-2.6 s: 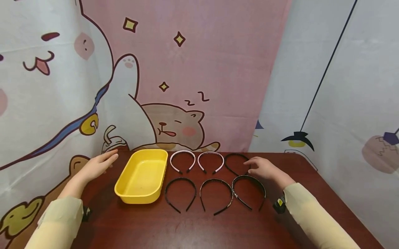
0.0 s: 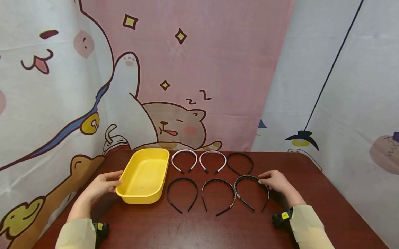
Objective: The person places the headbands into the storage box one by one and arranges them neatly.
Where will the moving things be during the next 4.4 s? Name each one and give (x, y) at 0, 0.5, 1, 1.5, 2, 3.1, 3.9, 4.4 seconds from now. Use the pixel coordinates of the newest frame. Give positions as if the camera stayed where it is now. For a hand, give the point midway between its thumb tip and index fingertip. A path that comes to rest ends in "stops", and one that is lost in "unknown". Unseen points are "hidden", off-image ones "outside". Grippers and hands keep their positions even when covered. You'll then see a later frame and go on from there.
black toothed headband with silver decoration: (250, 176) (250, 176) (250, 176) (249, 176) (251, 174) (250, 170) (248, 164) (243, 163)
right hand: (264, 180) (264, 181) (263, 181) (262, 180) (264, 179) (263, 172) (263, 168) (258, 167)

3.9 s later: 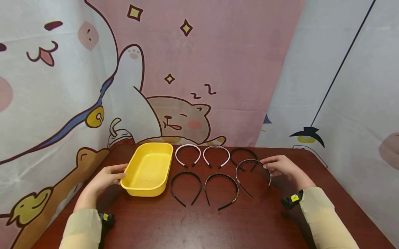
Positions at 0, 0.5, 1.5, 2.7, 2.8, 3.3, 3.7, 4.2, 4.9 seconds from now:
black toothed headband with silver decoration: (252, 160) (247, 159) (233, 157) (214, 148) (212, 148) (204, 148) (199, 145) (192, 142) (182, 141)
right hand: (267, 164) (262, 163) (247, 162) (229, 155) (228, 155) (220, 155) (216, 152) (209, 148) (198, 146)

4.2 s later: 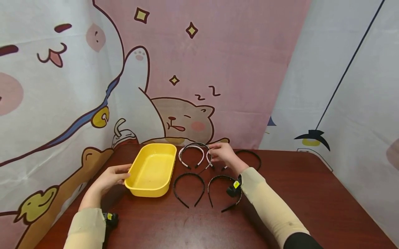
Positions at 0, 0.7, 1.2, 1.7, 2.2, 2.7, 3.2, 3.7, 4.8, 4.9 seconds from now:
black toothed headband with silver decoration: (196, 143) (186, 142) (178, 140) (171, 140) (166, 139) (161, 142) (156, 147) (153, 149) (157, 160) (157, 160)
right hand: (213, 149) (202, 148) (194, 146) (187, 145) (183, 146) (176, 147) (171, 151) (168, 153) stops

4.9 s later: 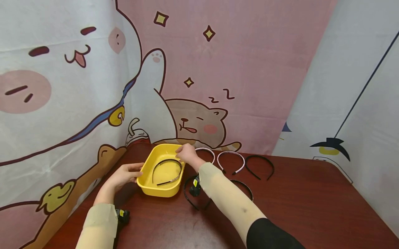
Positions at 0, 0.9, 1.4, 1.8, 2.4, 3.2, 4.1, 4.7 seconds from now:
right hand: (180, 155) (210, 150) (229, 166) (246, 173) (254, 180) (252, 189) stops

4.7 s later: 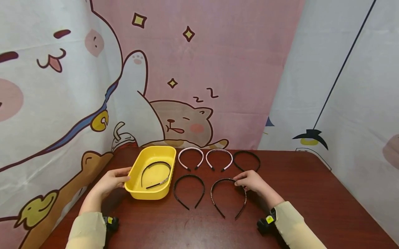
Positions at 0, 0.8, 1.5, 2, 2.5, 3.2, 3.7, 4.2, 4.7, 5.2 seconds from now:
black headband with gold decoration: (227, 179) (225, 171) (218, 163) (207, 159) (198, 153) (182, 147) (170, 145) (162, 145) (155, 147) (152, 149)
right hand: (239, 183) (237, 175) (232, 167) (222, 164) (213, 159) (196, 152) (186, 150) (178, 150) (171, 154) (167, 156)

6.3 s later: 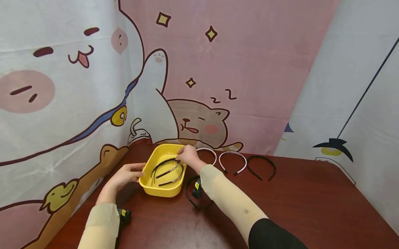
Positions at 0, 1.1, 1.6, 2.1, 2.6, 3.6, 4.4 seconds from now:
right hand: (180, 157) (205, 158) (215, 173) (216, 177) (214, 179) (216, 182) (217, 182)

